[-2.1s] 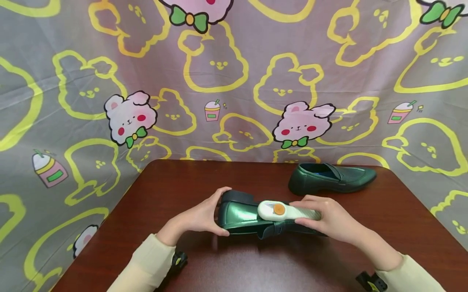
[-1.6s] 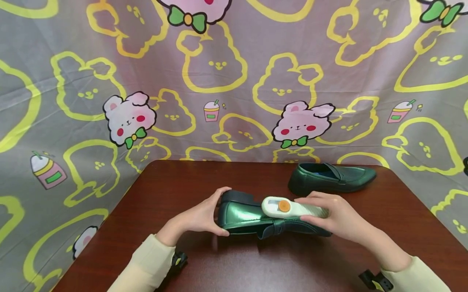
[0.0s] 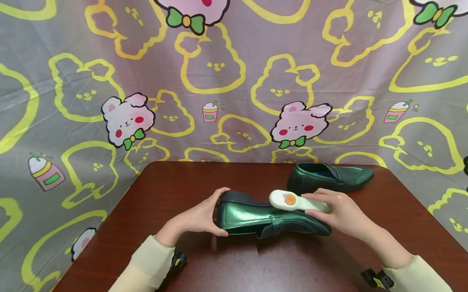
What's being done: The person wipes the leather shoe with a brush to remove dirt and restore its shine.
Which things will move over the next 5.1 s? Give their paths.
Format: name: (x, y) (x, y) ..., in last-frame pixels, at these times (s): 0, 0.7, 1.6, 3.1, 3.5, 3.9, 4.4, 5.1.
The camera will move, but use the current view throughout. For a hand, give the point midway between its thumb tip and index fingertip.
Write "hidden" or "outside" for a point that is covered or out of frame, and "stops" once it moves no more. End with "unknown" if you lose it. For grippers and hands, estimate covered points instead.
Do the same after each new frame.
pale green brush with orange button: (300, 202) (305, 204) (321, 202) (324, 205) (318, 219) (328, 212) (331, 214) (336, 216)
right hand: (303, 209) (310, 209) (324, 208) (329, 210) (323, 224) (333, 217) (337, 218) (341, 221)

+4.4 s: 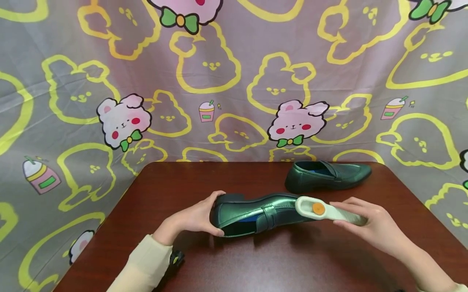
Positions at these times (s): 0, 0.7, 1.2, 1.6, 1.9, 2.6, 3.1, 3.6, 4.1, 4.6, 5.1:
pale green brush with orange button: (328, 212) (333, 214) (350, 215) (350, 211) (347, 212) (333, 205) (328, 198) (331, 197) stops
left hand: (225, 213) (225, 213) (224, 214) (224, 214) (224, 214) (224, 214) (222, 215) (226, 208) (228, 201) (228, 203) (226, 212)
right hand: (334, 216) (339, 218) (353, 219) (353, 216) (350, 218) (336, 209) (331, 203) (334, 201) stops

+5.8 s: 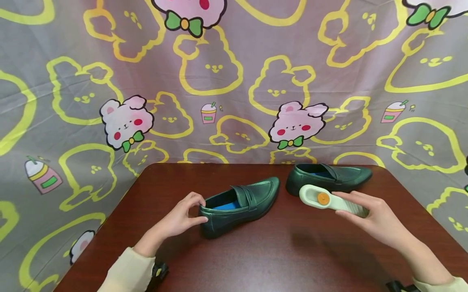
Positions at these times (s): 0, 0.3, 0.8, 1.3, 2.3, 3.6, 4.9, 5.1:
dark green leather loafer: (239, 208) (230, 195) (228, 189) (228, 187) (226, 183) stops
dark green leather loafer: (326, 178) (326, 178) (326, 178) (326, 178) (326, 178) (327, 175) (310, 184) (310, 184)
pale green brush with orange button: (333, 201) (332, 201) (331, 200) (333, 198) (354, 196) (371, 205) (366, 208) (363, 207)
left hand: (206, 215) (203, 206) (206, 200) (210, 192) (275, 169) (301, 171) (282, 188) (285, 187)
right hand: (336, 205) (334, 205) (333, 204) (335, 202) (357, 201) (377, 209) (371, 211) (368, 211)

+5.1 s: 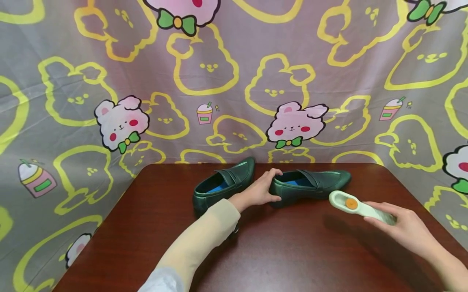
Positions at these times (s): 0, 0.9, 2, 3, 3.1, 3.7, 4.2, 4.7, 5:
dark green leather loafer: (306, 186) (302, 189) (277, 210) (274, 205) (274, 207) (276, 207) (276, 210) (269, 214) (273, 212)
pale green brush with orange button: (361, 208) (354, 204) (348, 197) (344, 197) (343, 197) (326, 193) (273, 194) (249, 196) (252, 187)
left hand: (282, 188) (281, 185) (245, 197) (241, 204) (240, 205) stops
right hand: (366, 212) (359, 209) (353, 201) (349, 202) (347, 201) (329, 197) (279, 198) (253, 200) (257, 192)

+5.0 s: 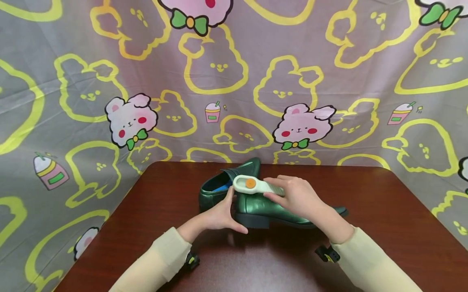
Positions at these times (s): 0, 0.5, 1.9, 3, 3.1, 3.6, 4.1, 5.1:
dark green leather loafer: (279, 211) (269, 197) (280, 209) (272, 198) (269, 197) (281, 207) stops
pale green brush with orange button: (259, 186) (255, 211) (275, 189) (267, 212) (267, 209) (282, 189) (284, 192) (291, 183)
right hand: (264, 191) (261, 212) (279, 195) (273, 212) (272, 210) (286, 194) (290, 196) (295, 189)

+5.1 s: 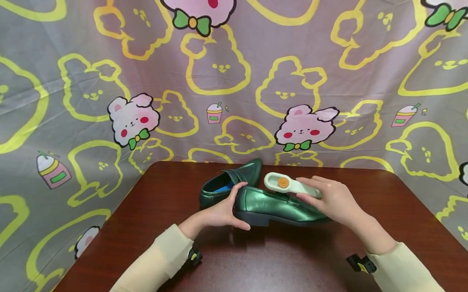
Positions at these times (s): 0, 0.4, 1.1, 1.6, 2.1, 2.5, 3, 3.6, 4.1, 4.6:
pale green brush with orange button: (292, 186) (280, 214) (289, 192) (295, 190) (286, 213) (300, 196) (307, 183) (301, 197) (302, 197) (312, 189)
right hand: (297, 191) (286, 215) (293, 198) (301, 195) (291, 214) (304, 200) (311, 190) (306, 202) (308, 200) (317, 194)

